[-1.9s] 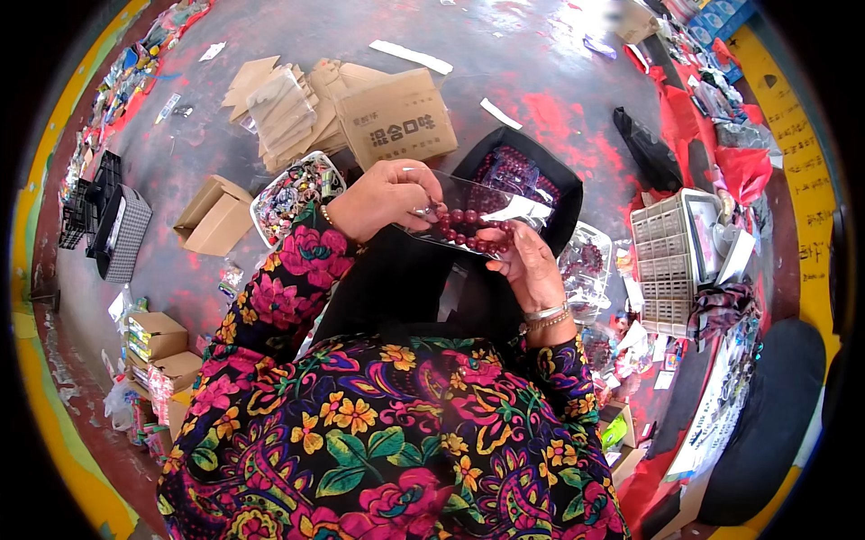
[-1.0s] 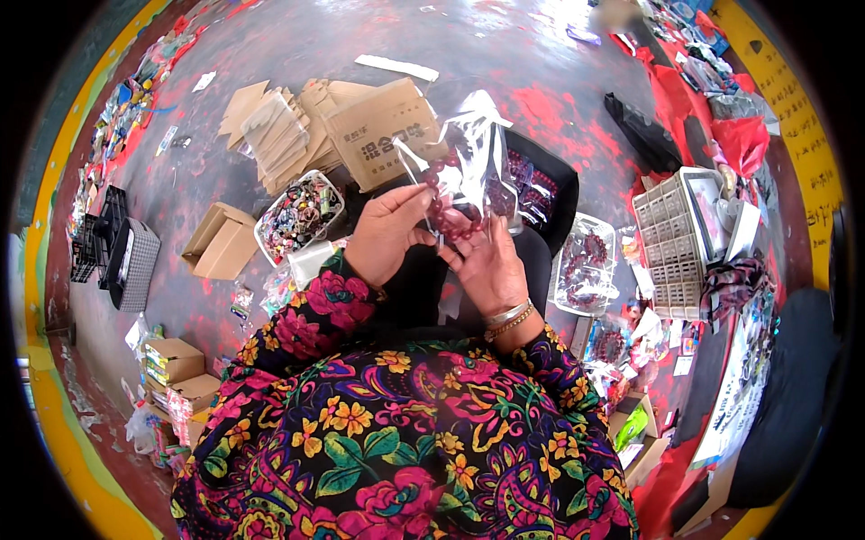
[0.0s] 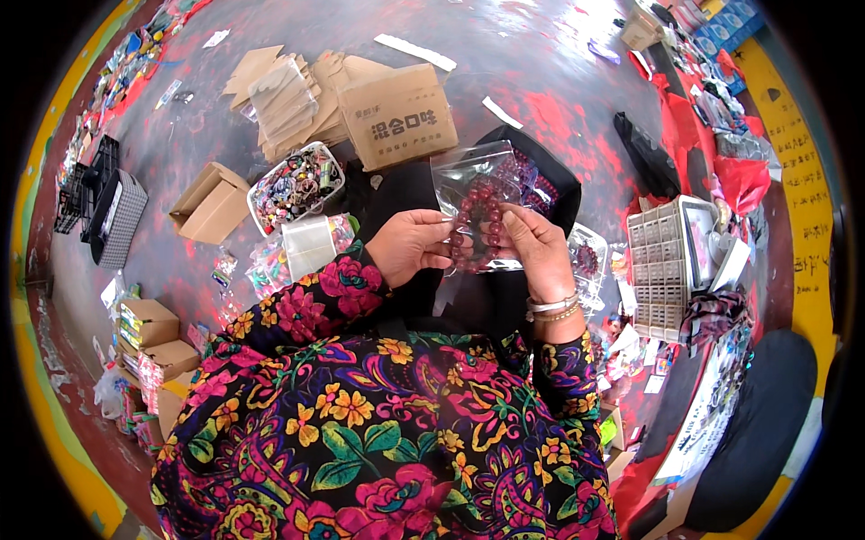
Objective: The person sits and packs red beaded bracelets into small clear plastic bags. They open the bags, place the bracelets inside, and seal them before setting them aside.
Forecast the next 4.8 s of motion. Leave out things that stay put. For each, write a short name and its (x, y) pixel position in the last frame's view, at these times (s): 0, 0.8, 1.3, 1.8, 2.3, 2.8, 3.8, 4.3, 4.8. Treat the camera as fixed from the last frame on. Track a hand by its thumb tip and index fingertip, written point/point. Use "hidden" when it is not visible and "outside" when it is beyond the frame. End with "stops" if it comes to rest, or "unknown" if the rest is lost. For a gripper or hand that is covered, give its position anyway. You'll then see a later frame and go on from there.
clear plastic bag with red beaded bracelet: (477, 213) (486, 237) (487, 227) (497, 228) (474, 181) (511, 203) (469, 226) (480, 199) (445, 246)
left hand: (449, 224)/(461, 227) (470, 259)/(481, 253) (469, 258)/(482, 254) (470, 261)/(476, 255) (461, 219)/(468, 213) (433, 189)/(446, 178) (437, 210)/(444, 217) (426, 194)/(433, 188) (453, 189)/(447, 192)
right hand: (509, 215)/(498, 210) (487, 197)/(497, 197) (505, 198)/(496, 172) (516, 188)/(508, 157) (565, 240)/(519, 192) (542, 224)/(543, 202) (521, 224)/(511, 216) (528, 224)/(502, 220) (518, 221)/(487, 216)

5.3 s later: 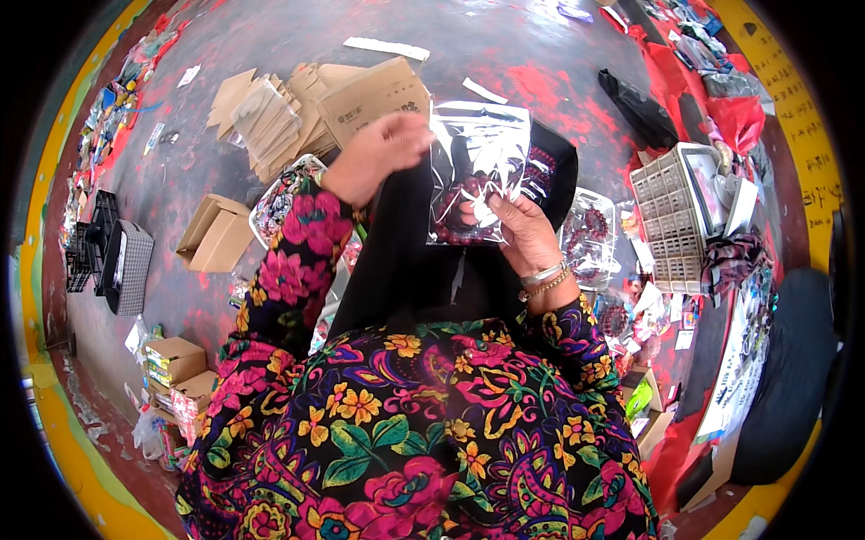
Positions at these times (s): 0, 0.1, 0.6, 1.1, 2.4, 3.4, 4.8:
clear plastic bag with red beaded bracelet: (476, 178) (479, 171) (481, 187) (457, 176) (483, 178) (452, 183) (469, 207)
left hand: (429, 138)/(433, 127) (437, 169)/(446, 161) (445, 205)/(458, 203) (444, 193)/(454, 188) (424, 183)/(466, 172) (415, 181)/(427, 184) (429, 193)/(440, 195)
right hand: (493, 198)/(479, 190) (497, 190)/(480, 184) (510, 191)/(509, 186) (524, 178)/(510, 175) (571, 148)/(544, 141) (526, 178)/(518, 196) (523, 189)/(507, 189)

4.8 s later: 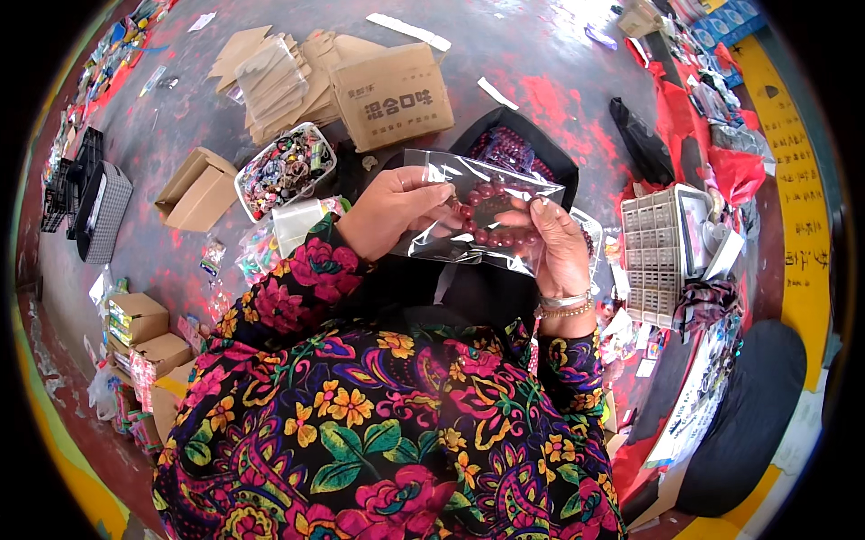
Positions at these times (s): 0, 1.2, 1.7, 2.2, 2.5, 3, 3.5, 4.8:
clear plastic bag with red beaded bracelet: (481, 212) (490, 208) (496, 211) (493, 213) (491, 207) (492, 208) (482, 202) (495, 196)
left hand: (445, 190)/(454, 195) (447, 206)/(463, 201) (456, 216)/(467, 206) (450, 211)/(463, 202) (453, 217)/(468, 202) (448, 220)/(468, 196) (446, 205)/(456, 195) (418, 154)/(452, 161)
right hand: (538, 204)/(521, 202) (535, 190)/(527, 189) (545, 191)/(532, 196) (555, 208)/(539, 204) (550, 212)/(540, 204) (537, 228)/(538, 209) (531, 226)/(523, 214) (537, 214)/(521, 206)

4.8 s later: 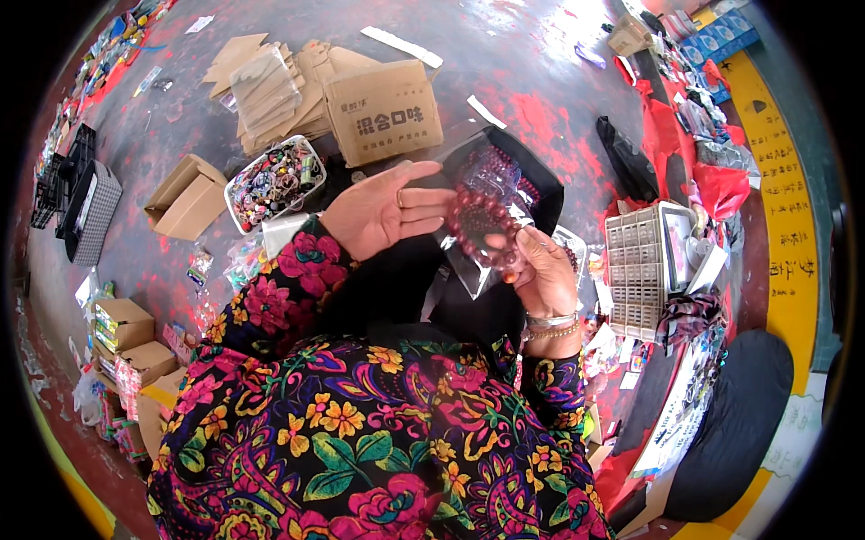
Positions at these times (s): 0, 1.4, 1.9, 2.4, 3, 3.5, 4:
clear plastic bag with red beaded bracelet: (484, 216) (466, 229) (464, 239) (484, 252) (487, 245) (491, 244) (472, 255)
left hand: (412, 174)/(443, 181) (445, 225)/(462, 227) (447, 229)/(463, 243) (459, 237)/(458, 275) (457, 243)/(451, 285) (462, 276)/(466, 279) (452, 223)/(469, 233)
right hand: (524, 234)/(508, 225) (494, 236)/(490, 232) (501, 241)/(489, 247) (522, 241)/(520, 263) (530, 250)/(518, 270) (516, 257)/(517, 238) (498, 267)/(499, 248)

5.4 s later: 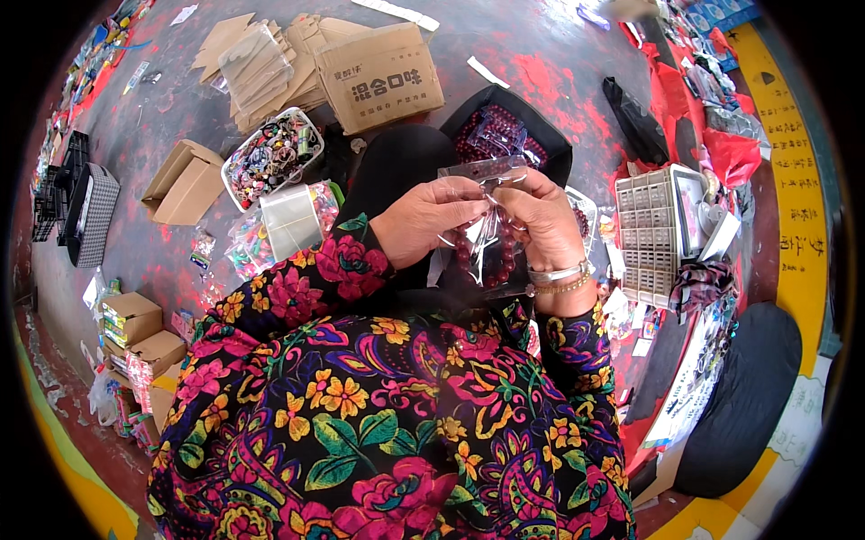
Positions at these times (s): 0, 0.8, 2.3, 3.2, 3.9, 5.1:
clear plastic bag with red beaded bracelet: (484, 229) (479, 222) (488, 182) (487, 184) (492, 178) (518, 206)
left hand: (477, 204)/(489, 198) (467, 183)/(478, 185) (439, 156)/(448, 164) (442, 164)/(451, 167) (441, 175)/(448, 168) (455, 176)/(490, 182)
right hand: (500, 192)/(501, 188) (509, 179)/(499, 187) (538, 195)/(530, 186) (541, 194)/(530, 185) (548, 194)/(534, 189) (582, 185)/(566, 164)

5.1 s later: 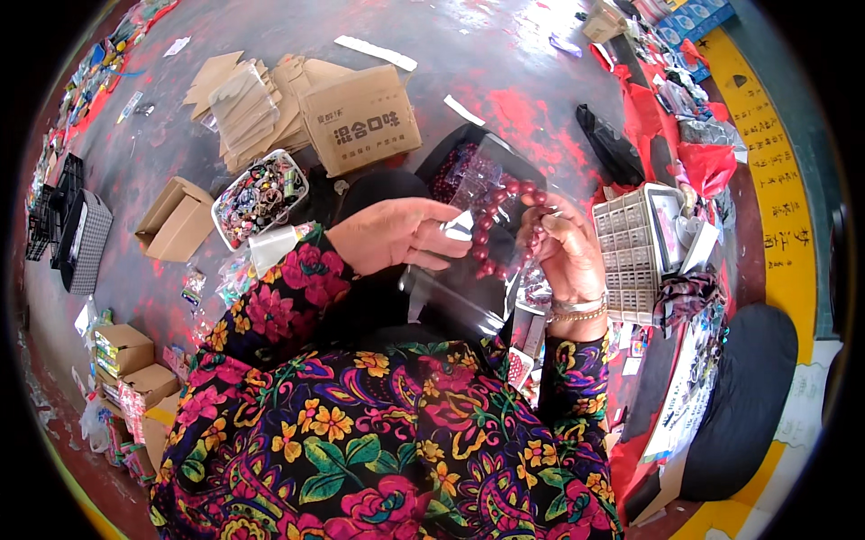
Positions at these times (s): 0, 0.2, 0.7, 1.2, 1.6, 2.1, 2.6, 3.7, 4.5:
clear plastic bag with red beaded bracelet: (487, 243) (470, 231) (452, 223) (451, 231) (445, 223) (440, 181) (467, 212) (483, 231) (487, 240)
left hand: (426, 218)/(460, 222) (455, 220)/(476, 225) (446, 210)/(469, 212) (460, 229)/(469, 222) (448, 209)/(452, 204) (443, 176)/(450, 164) (413, 172)/(447, 193) (452, 257)/(468, 245) (455, 265)/(474, 256)
right hand: (547, 218)/(530, 200) (512, 208)/(502, 197) (488, 230)/(487, 229) (479, 236)/(479, 230) (507, 214)/(491, 209) (464, 233)/(458, 220) (511, 238)/(512, 232) (518, 223)/(523, 216) (525, 220)/(528, 222)

